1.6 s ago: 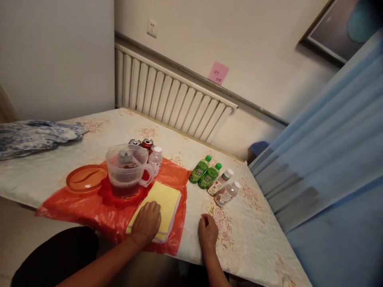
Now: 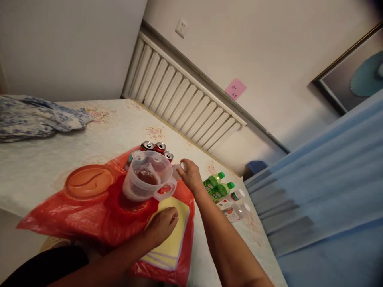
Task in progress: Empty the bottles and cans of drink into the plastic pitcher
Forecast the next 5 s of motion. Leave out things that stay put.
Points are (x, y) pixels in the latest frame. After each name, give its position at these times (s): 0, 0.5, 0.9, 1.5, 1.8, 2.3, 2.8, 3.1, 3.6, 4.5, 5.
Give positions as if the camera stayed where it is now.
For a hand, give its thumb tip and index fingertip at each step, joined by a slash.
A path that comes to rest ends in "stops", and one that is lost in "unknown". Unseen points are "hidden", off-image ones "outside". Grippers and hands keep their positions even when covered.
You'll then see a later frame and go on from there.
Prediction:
clear bottle with lemon label: (175, 172) (193, 197) (191, 211) (188, 215) (189, 214) (185, 217) (181, 225) (178, 231) (166, 221) (158, 189) (158, 188)
white bottle cap: (183, 166) (213, 190) (210, 202) (206, 205) (207, 202) hidden hidden hidden hidden (173, 216) (173, 216)
clear plastic pitcher: (147, 178) (147, 178) (147, 178) (147, 178) (147, 178) (147, 178) (147, 178) (147, 178) (155, 170) (204, 186) (204, 195)
left hand: (174, 218)/(174, 221) (178, 218)/(175, 200) (181, 230)/(183, 201) (181, 231)/(184, 208) (180, 232)/(183, 208) (174, 236)/(180, 211) (166, 250)/(177, 215) (161, 260)/(176, 222) (143, 253)/(165, 212) (147, 209)/(154, 188) (147, 207)/(153, 187)
right hand: (179, 168)/(179, 162) (207, 191)/(207, 184) (204, 204)/(204, 195) (202, 205)/(202, 196) (205, 203)/(204, 193) (195, 204)/(196, 198) (178, 210)/(180, 204) (181, 186)/(171, 189) (186, 164)/(187, 179) (236, 166)/(241, 185) (231, 168)/(239, 186)

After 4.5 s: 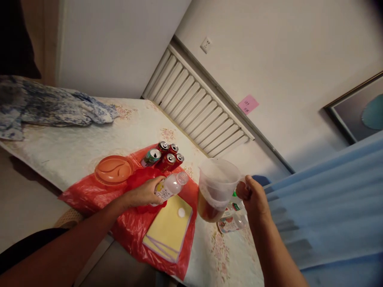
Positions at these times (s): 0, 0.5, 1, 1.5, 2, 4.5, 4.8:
clear plastic pitcher: (215, 189) (216, 196) (215, 195) (214, 193) (213, 193) (213, 196) (206, 198)
right hand: (247, 176)/(248, 193) (242, 177)/(247, 194) (238, 173)/(245, 188) (236, 171)/(243, 185) (233, 170)/(242, 184) (231, 172)/(240, 186) (231, 179)/(238, 195)

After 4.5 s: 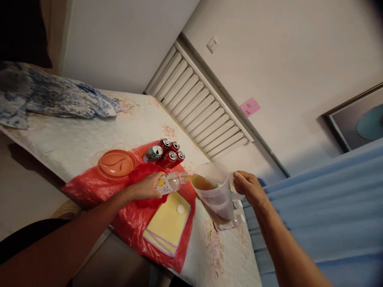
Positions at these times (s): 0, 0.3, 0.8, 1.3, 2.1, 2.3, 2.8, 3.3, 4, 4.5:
clear bottle with lemon label: (171, 183) (170, 182) (164, 165) (150, 153) (140, 161) (149, 188) (177, 235) (200, 265) (201, 273) (198, 269)
white bottle cap: (180, 209) (180, 209) (180, 209) (180, 209) (180, 209) (181, 209) (205, 215) (246, 262) (249, 274) (238, 264)
clear plastic pitcher: (215, 194) (208, 196) (205, 182) (174, 174) (170, 173) stops
left hand: (161, 195)/(167, 180) (161, 195)/(167, 179) (161, 177)/(161, 162) (155, 165)/(146, 152) (148, 175)/(136, 161) (156, 202)/(143, 183) (181, 259)/(171, 224) outside/(193, 251) outside/(195, 259) outside/(191, 258)
right hand: (233, 172)/(240, 186) (232, 179)/(238, 194) (233, 175)/(234, 186) (209, 172)/(205, 183) (187, 208)/(191, 200) (179, 213)/(182, 204) (206, 220)/(204, 214) (254, 281)/(237, 252) outside/(237, 263) (242, 280)/(230, 255)

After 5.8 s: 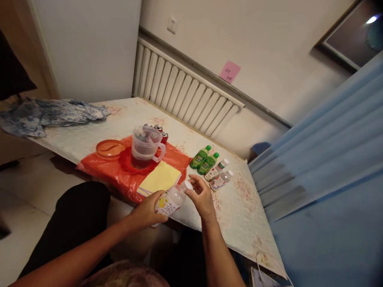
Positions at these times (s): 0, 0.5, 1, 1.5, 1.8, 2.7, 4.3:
clear bottle with lemon label: (171, 201) (181, 199) (216, 201) (231, 194) (231, 189) (229, 189) hidden
white bottle cap: (188, 186) (196, 188) (232, 194) (246, 189) (242, 182) (239, 182) hidden
left hand: (166, 217)/(168, 195) (175, 214)/(178, 193) (176, 183)/(175, 179) (169, 180)/(169, 176) stops
right hand: (184, 189)/(189, 176) (175, 211)/(180, 195) (213, 204)/(217, 201) (229, 195)/(233, 196) (229, 190)/(233, 190) (221, 193)/(226, 194) unknown

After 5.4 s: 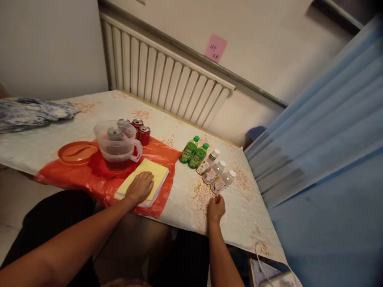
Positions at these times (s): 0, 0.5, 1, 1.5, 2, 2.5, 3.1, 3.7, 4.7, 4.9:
red drink can: (144, 136) (144, 136) (144, 136) (144, 136) (144, 136) (144, 136) (144, 136) (153, 135) (141, 184) (137, 184)
left hand: (152, 181)/(154, 179) (152, 182)/(154, 180) (158, 191)/(159, 180) (157, 191)/(158, 180) (154, 178)/(157, 177) (149, 179)/(154, 179) (147, 185)/(153, 182) (145, 181)/(151, 177) (127, 192)/(147, 178) (124, 191)/(144, 176)
right hand: (214, 198)/(218, 194) (208, 202)/(208, 197) (207, 202)/(206, 199) (206, 201)/(205, 199) (205, 200)/(205, 200) (201, 193)/(204, 193) (141, 135)/(141, 123) (147, 137)/(147, 127) (132, 181)/(130, 164) (122, 180)/(129, 164)

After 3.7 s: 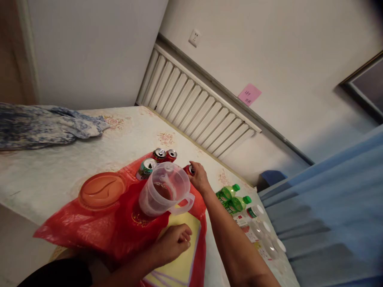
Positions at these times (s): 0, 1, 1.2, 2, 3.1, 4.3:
clear plastic pitcher: (164, 191) (164, 191) (164, 191) (164, 191) (207, 190) (207, 226)
red drink can: (189, 171) (191, 257) (187, 259) (182, 257) (169, 211) (167, 201)
left hand: (188, 245)/(191, 237) (184, 284)/(199, 247) (180, 280)/(196, 244) (170, 286)/(189, 246) (159, 235)/(170, 204) (161, 221)/(167, 195)
right hand: (186, 174)/(188, 162) (197, 267)/(194, 234) (191, 271)/(190, 232) (196, 205)/(190, 200) (238, 180)/(246, 197) (224, 204)/(234, 214)

